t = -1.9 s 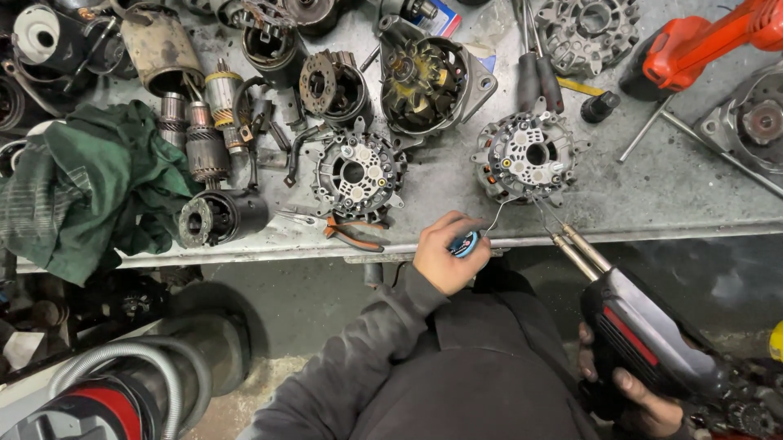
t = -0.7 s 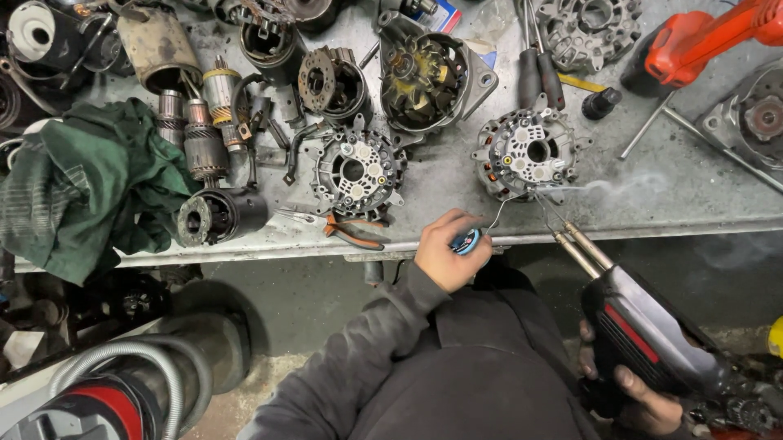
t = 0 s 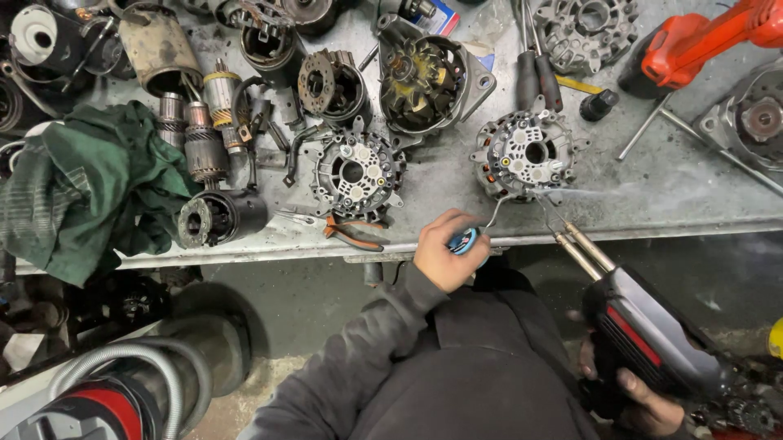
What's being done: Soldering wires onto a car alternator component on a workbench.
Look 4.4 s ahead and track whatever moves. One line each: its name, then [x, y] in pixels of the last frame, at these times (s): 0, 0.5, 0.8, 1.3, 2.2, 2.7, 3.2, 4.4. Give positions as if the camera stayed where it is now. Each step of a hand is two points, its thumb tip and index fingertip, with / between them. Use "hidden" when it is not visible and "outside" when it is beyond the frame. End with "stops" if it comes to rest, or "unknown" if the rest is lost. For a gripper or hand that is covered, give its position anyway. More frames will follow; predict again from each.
blue spool of solder wire: [462, 241] [455, 243] [456, 243] [459, 227] [467, 222] [470, 260] [476, 260] [480, 261]
black and red soldering gun: [642, 332] [638, 328] [637, 328] [660, 333] [666, 337] [658, 329] [642, 322] [641, 319]
left hand: [484, 241]/[484, 221] [476, 238]/[471, 224] [474, 235]/[471, 225] [473, 213]/[464, 199] [483, 239]/[473, 201] [473, 246]/[491, 233] [485, 251]/[493, 234] [491, 256]/[493, 236]
right hand: [624, 376]/[605, 314] [623, 371]/[601, 308] [621, 371]/[603, 308] [638, 376]/[609, 316] [644, 385]/[615, 311] [627, 381]/[604, 310] [616, 364]/[614, 295] [608, 370]/[609, 283]

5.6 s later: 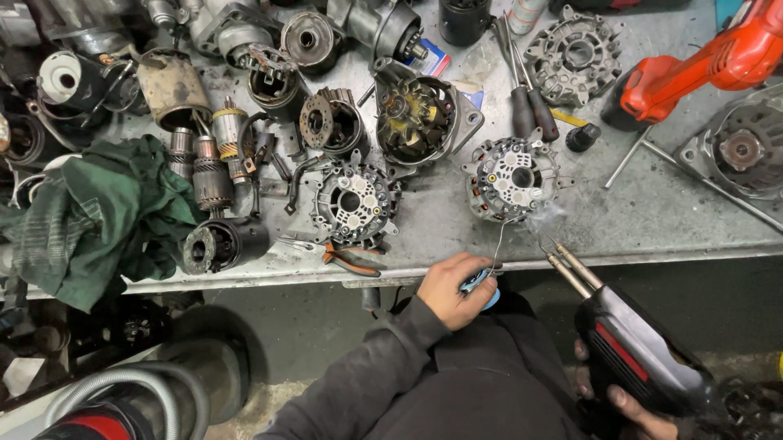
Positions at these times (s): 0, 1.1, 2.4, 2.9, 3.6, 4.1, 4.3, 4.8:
right hand: [605, 394]/[610, 307] [605, 393]/[604, 316] [611, 392]/[606, 321] [607, 391]/[600, 325] [613, 392]/[603, 326] stops

